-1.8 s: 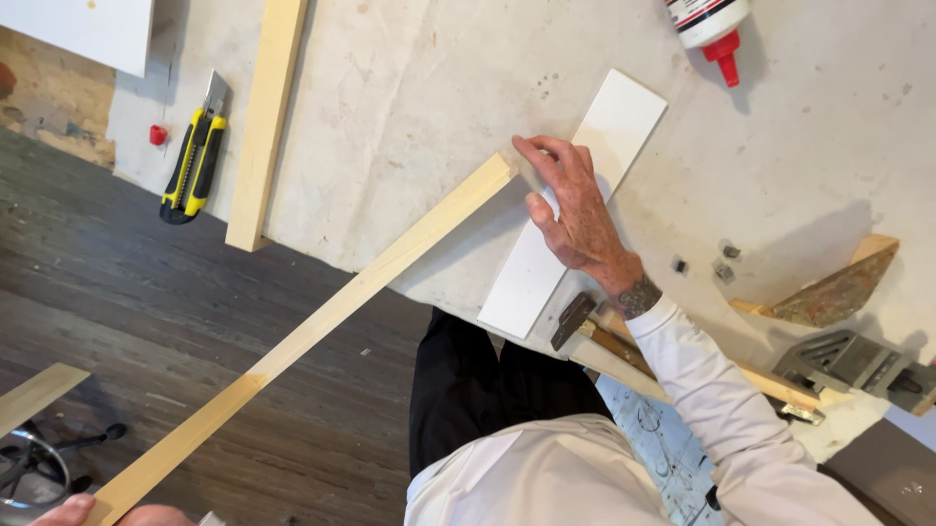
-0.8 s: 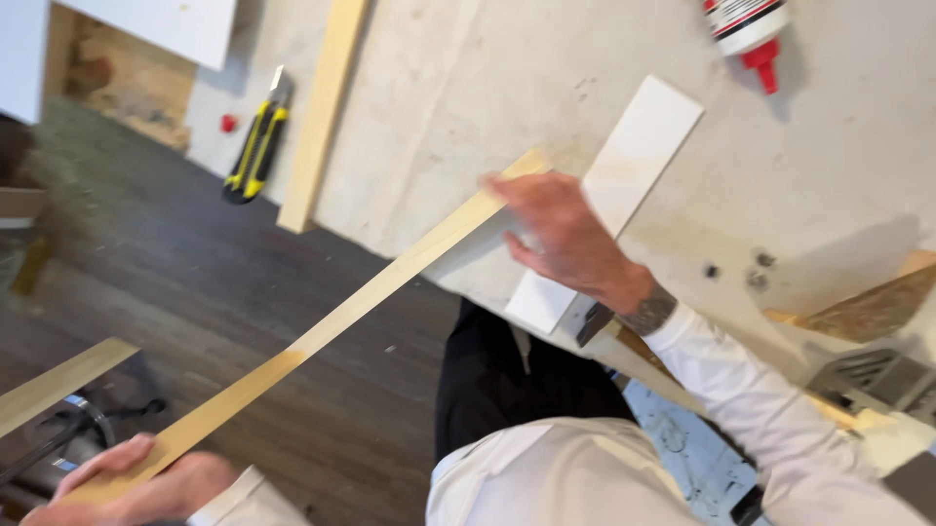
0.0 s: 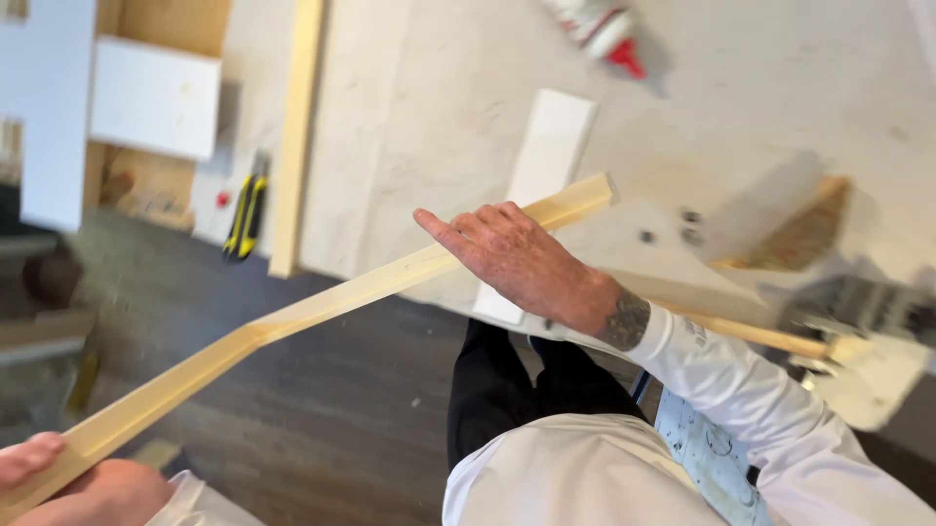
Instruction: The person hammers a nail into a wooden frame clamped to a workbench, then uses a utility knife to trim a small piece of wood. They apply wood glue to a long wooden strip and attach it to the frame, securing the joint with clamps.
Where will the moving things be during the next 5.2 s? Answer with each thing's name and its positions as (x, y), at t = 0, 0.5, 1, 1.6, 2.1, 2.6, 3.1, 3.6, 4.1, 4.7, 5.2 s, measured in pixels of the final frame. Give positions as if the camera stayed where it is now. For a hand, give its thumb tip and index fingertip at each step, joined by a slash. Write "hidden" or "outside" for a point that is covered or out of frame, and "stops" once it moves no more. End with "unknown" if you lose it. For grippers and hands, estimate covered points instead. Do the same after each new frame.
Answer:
L-shaped wooden frame half: (344, 297) (879, 56) outside outside outside (724, 228) stops
L-shaped wooden frame half: (297, 139) (297, 139) (297, 139) (297, 139) (297, 139) (297, 139) outside (175, 213) (165, 343) (307, 416) (319, 405)
white glue bottle with red nozzle: (588, 18) (588, 18) (588, 18) (588, 18) (588, 18) (588, 18) outside (627, 25) (718, 134) (502, 102) (475, 120)
left hand: outside/(25, 476) outside outside outside outside (356, 10)/outside (289, 39)/(268, 3) (260, 138)/(246, 99) (265, 236)/(243, 255) (361, 347)/(351, 374) (368, 352)/(359, 369)
right hand: (484, 237)/(421, 214) (933, 274)/outside outside (905, 237)/outside (894, 222)/outside (768, 137)/(821, 78) (503, 15)/outside (595, 18)/outside (756, 112)/(703, 86) (493, 79)/(490, 55) (461, 93)/(464, 97)

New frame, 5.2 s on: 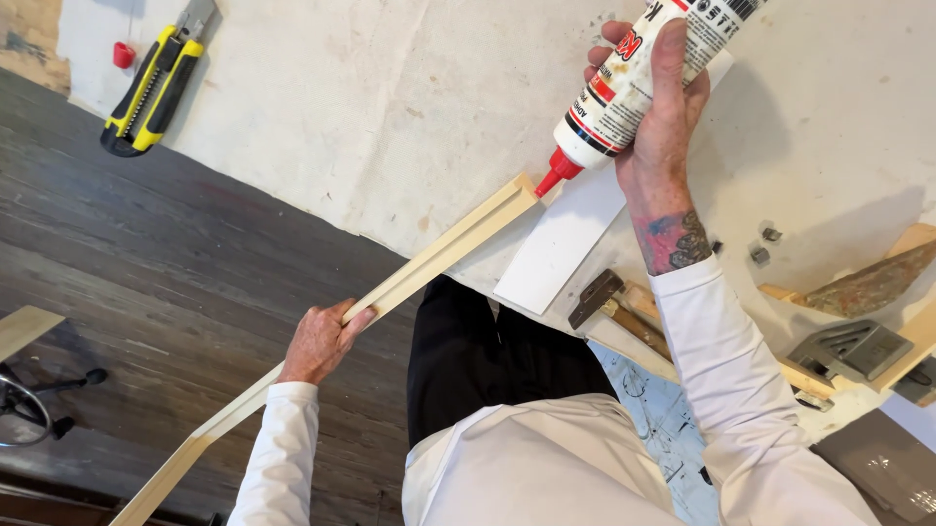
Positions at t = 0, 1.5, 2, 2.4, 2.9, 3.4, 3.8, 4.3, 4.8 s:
white glue bottle with red nozzle: (646, 73) outside outside (789, 21) stops
right hand: (671, 34)/(634, 25) outside (710, 9)/outside (554, 218)/(533, 178) (567, 227)/(545, 188) (553, 229)/(529, 178) (535, 248)/(511, 192) (540, 251)/(515, 193) (547, 235)/(525, 180)

